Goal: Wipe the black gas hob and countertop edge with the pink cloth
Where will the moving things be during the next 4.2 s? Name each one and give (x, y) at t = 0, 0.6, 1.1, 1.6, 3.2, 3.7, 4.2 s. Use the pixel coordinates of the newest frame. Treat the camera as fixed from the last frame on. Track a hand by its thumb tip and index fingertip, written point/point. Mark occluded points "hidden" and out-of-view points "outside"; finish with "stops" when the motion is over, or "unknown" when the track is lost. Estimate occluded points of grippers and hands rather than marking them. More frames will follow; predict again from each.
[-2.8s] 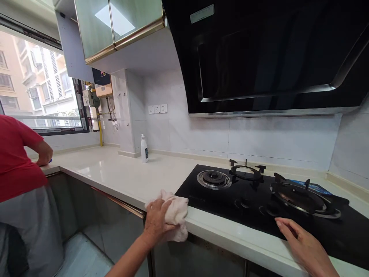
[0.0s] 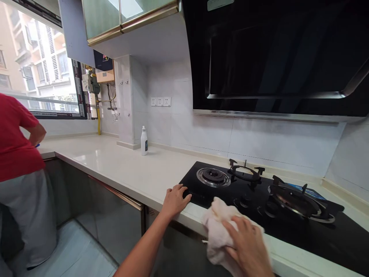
pale pink cloth: (225, 232) (237, 233) (239, 235) (242, 236) hidden hidden (231, 230)
left hand: (189, 195)/(187, 189) (186, 194)/(186, 189) (186, 193)/(186, 188) (186, 194)/(186, 188) (179, 213)/(183, 206) stops
right hand: (229, 239)/(222, 221) (244, 249)/(237, 229) unknown

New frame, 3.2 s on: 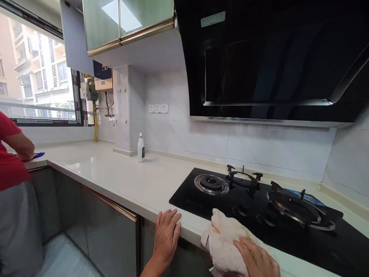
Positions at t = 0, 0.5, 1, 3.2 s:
pale pink cloth: hidden hidden (232, 243) (277, 254)

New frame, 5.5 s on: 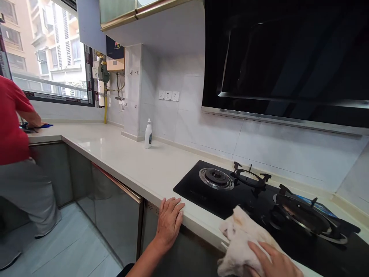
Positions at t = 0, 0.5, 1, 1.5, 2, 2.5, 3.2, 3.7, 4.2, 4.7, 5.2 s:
pale pink cloth: hidden hidden (257, 250) (229, 235) (229, 233) (237, 218) (210, 220) (220, 215) (228, 217) (223, 216) (177, 184)
left hand: (179, 211)/(185, 206) (180, 210)/(185, 205) (180, 210)/(185, 205) (179, 210)/(185, 205) (179, 210)/(185, 205) (178, 210)/(184, 205) (179, 211)/(184, 206) (180, 210)/(185, 206) (226, 207)/(224, 196) (226, 220)/(223, 201) (179, 179)/(177, 179)

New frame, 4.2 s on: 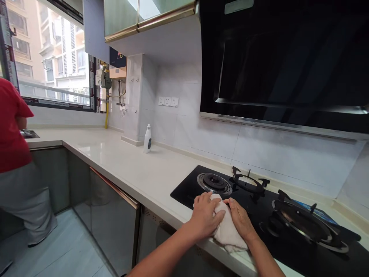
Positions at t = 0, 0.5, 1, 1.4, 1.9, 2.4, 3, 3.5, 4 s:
pale pink cloth: (225, 225) (220, 223) (175, 190) (203, 204) (195, 211) (150, 188) (209, 231) (204, 231) (146, 200)
left hand: (222, 213)/(222, 202) (223, 227)/(221, 208) (176, 185)/(175, 184) (224, 209)/(218, 198) (205, 221)/(204, 202) (158, 187)/(156, 179) (222, 258)/(225, 237) (210, 273)/(209, 237) (148, 213)/(149, 195)
right hand: (230, 200)/(223, 204) (231, 200)/(223, 205) (227, 201)/(221, 206) (232, 199)/(225, 199) (230, 202)/(224, 203) (225, 203)/(221, 205) (225, 206)/(221, 208) (224, 208)/(222, 211) (221, 208)/(219, 213)

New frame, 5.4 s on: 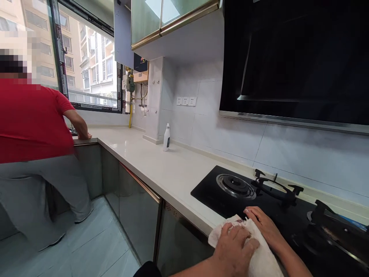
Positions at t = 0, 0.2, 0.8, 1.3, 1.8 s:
pale pink cloth: (245, 245) (232, 239) (179, 201) (183, 205) (227, 236)
left hand: outside/(257, 243) (245, 272)/(237, 229) (179, 213)/(180, 194) (186, 217)/(186, 197) (246, 274)/(233, 233)

